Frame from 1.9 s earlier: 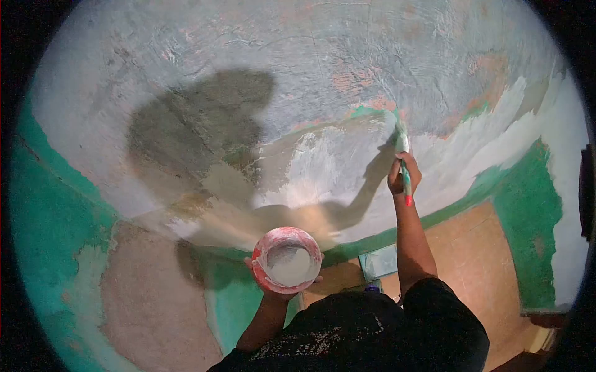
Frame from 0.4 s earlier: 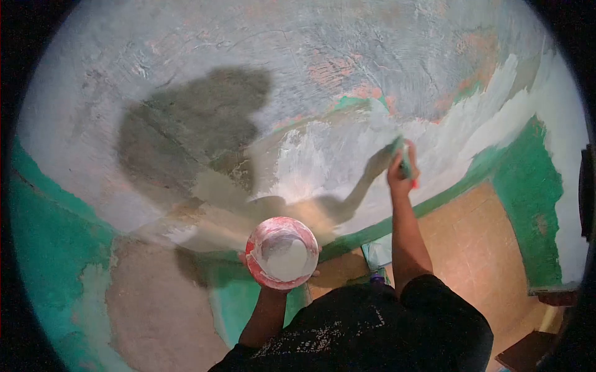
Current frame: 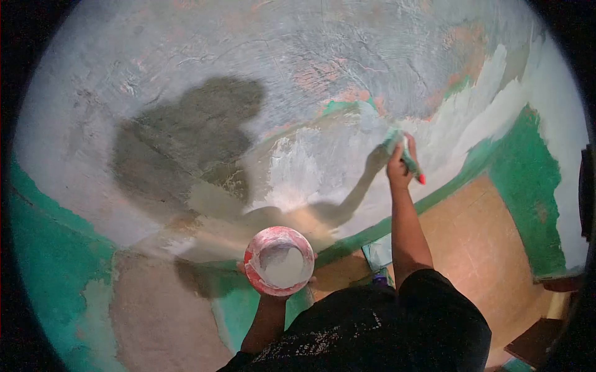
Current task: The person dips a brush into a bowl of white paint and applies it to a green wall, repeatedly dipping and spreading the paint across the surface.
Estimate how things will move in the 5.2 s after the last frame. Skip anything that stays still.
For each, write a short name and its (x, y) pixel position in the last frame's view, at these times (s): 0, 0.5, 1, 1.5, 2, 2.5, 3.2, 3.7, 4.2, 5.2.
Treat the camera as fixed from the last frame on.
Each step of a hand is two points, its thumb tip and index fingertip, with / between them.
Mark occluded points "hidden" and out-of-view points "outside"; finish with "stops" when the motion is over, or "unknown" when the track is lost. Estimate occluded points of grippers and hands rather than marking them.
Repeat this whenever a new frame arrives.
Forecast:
red paint bowl: (278, 261) (285, 258) (295, 248) (309, 236) (328, 240) (301, 257) (297, 255) (290, 258) (289, 259) (299, 255)
green paintbrush with red tip: (404, 155) (396, 154) (440, 147) (406, 160) (310, 232) (293, 233) (284, 256) (397, 172) (425, 165) (398, 146)
left hand: (240, 265)/(273, 238) (242, 262)/(274, 232) (249, 247)/(299, 222) (263, 231)/(308, 209) (282, 228)/(334, 208) (250, 238)/(301, 219) (251, 244)/(300, 226) (242, 255)/(283, 229) (246, 257)/(290, 232) (255, 251)/(301, 227)
right hand: (398, 143)/(404, 133) (394, 144)/(398, 136) (444, 136)/(448, 132) (400, 151)/(401, 140) (315, 253)/(307, 235) (294, 259)/(289, 242) (289, 270)/(282, 260) (408, 164)/(394, 153) (426, 155)/(426, 153) (392, 135)/(397, 135)

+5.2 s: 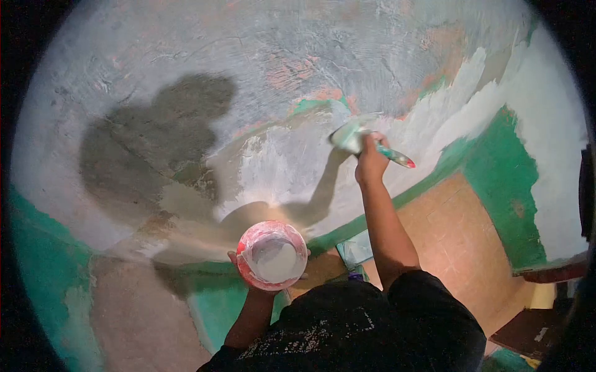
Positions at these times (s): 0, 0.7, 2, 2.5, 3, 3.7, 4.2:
green paintbrush with red tip: (371, 145) (377, 144) (383, 151) (387, 155) (370, 168) (261, 247) (250, 270)
left hand: (228, 253)/(273, 227) (225, 255)/(270, 227) (234, 253)/(275, 228) (225, 267)/(263, 232) (232, 244)/(284, 219) (229, 239)/(281, 219) (220, 243)/(264, 221)
right hand: (365, 134)/(370, 134) (372, 130)/(376, 130) (378, 141)/(377, 137) (382, 146)/(382, 142) (360, 160)/(362, 150) (272, 262)/(255, 250) (256, 273)/(243, 267)

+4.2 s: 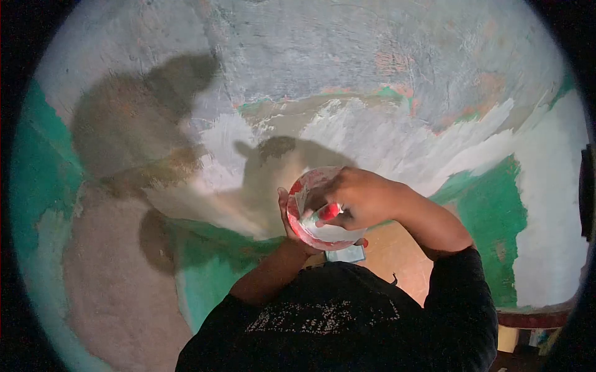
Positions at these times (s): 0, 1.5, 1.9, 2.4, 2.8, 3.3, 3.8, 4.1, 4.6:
red paint bowl: (326, 209) (290, 219) (294, 221) (310, 218) (327, 217) (317, 217) (315, 217) (306, 217) (290, 220)
green paintbrush with red tip: (321, 217) (425, 167) (417, 155) (414, 145) (412, 145) (412, 150) (429, 148) (384, 156) (394, 146)
left hand: (279, 187)/(331, 176) (245, 214)/(289, 194) (251, 212)/(293, 195) (269, 205)/(316, 191) (283, 202)/(333, 190) (273, 206)/(320, 190) (272, 205)/(317, 191) (262, 207)/(307, 190) (246, 219)/(284, 197)
right hand: (326, 222)/(315, 213) (427, 159)/(427, 154) (416, 149)/(414, 146) (412, 136)/(412, 133) (410, 137)/(414, 132) (418, 142)/(416, 134) (434, 139)/(434, 131) (381, 154)/(388, 138) (390, 147)/(396, 132)

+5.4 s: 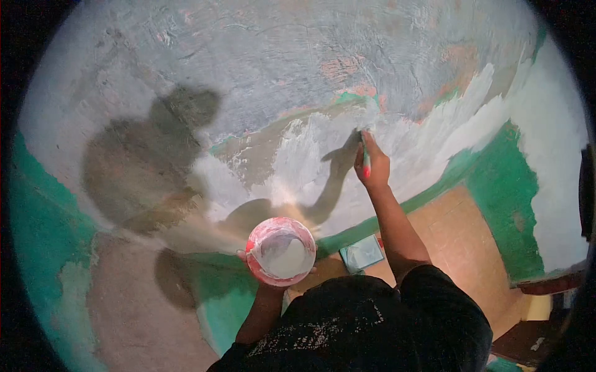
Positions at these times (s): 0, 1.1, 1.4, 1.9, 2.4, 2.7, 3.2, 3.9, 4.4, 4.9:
red paint bowl: (280, 251) (309, 240) (305, 239) (301, 241) (295, 242) (297, 244) (290, 244) (276, 251) (284, 246) (287, 247)
green paintbrush with red tip: (365, 154) (317, 229) (306, 230) (304, 226) (326, 184) (323, 200) (385, 189) (381, 198) (380, 176) (399, 142)
left hand: (238, 254)/(277, 227) (254, 230)/(302, 206) (252, 230)/(293, 204) (248, 228)/(294, 207) (245, 233)/(290, 209) (249, 236)/(286, 211) (244, 239)/(289, 217) (234, 255)/(272, 226) (237, 246)/(276, 224) (241, 243)/(283, 220)
right hand: (363, 145)/(365, 131) (318, 251)/(313, 237) (309, 250)/(304, 238) (306, 248)/(300, 238) (325, 177)/(319, 170) (326, 183)/(315, 181) (387, 180)/(386, 177) (380, 187)/(382, 180) (375, 171)/(374, 169) (396, 132)/(400, 131)

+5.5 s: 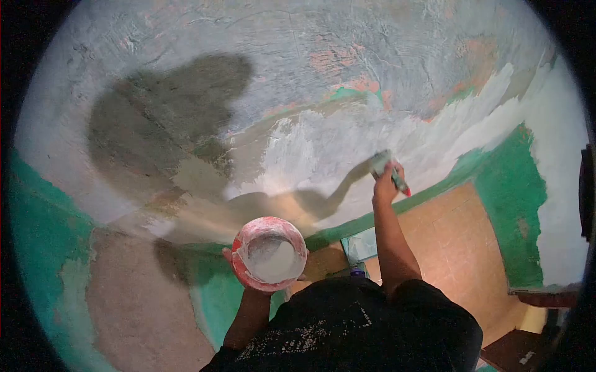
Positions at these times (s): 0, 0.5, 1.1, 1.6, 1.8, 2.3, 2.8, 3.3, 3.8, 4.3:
red paint bowl: (269, 254) (273, 253) (277, 253) (285, 256) (285, 254) (281, 258) (276, 256) (263, 263) (273, 255) (302, 239)
green paintbrush with red tip: (392, 172) (387, 160) (393, 163) (369, 146) (362, 153) (365, 151) (383, 158) (380, 152) (378, 139) (375, 138)
left hand: (217, 257)/(253, 223) (226, 250)/(271, 226) (229, 249)/(275, 225) (237, 250)/(280, 227) (238, 250)/(278, 227) (234, 252)/(270, 229) (233, 253)/(268, 230) (217, 274)/(248, 237) (232, 260)/(265, 229) (259, 237)/(300, 211)
right hand: (389, 163)/(389, 160) (379, 150)/(390, 136) (389, 153)/(396, 142) (358, 132)/(368, 116) (359, 145)/(359, 131) (357, 134)/(368, 125) (377, 154)/(378, 139) (379, 139)/(391, 132) (371, 127)/(382, 116) (366, 123)/(372, 114)

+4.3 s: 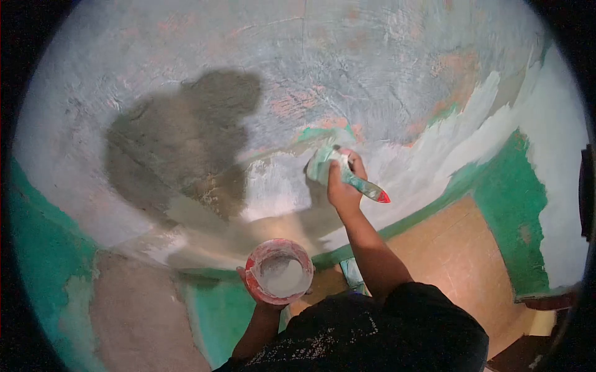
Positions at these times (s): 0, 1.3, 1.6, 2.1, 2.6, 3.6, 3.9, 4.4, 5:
red paint bowl: (278, 272) (264, 270) (252, 274) (246, 278) (248, 274) (241, 281) (237, 284) (240, 286) (246, 283)
green paintbrush with red tip: (346, 175) (256, 269) (248, 272) (240, 281) (270, 245) (369, 183) (344, 171) (338, 175) (310, 189)
left hand: (239, 270)/(277, 247) (223, 258)/(255, 242) (212, 262)/(245, 248) (209, 263)/(229, 250) (210, 263)/(249, 247) (202, 278)/(239, 257) (202, 282)/(240, 263) (204, 283)/(243, 264) (209, 278)/(249, 260)
right hand: (335, 161)/(341, 150) (260, 286)/(255, 270) (254, 286)/(244, 276) (247, 289)/(238, 279) (262, 243)/(263, 227) (371, 172)/(374, 158) (341, 165)/(347, 151) (333, 170)/(339, 160) (310, 179)/(309, 172)

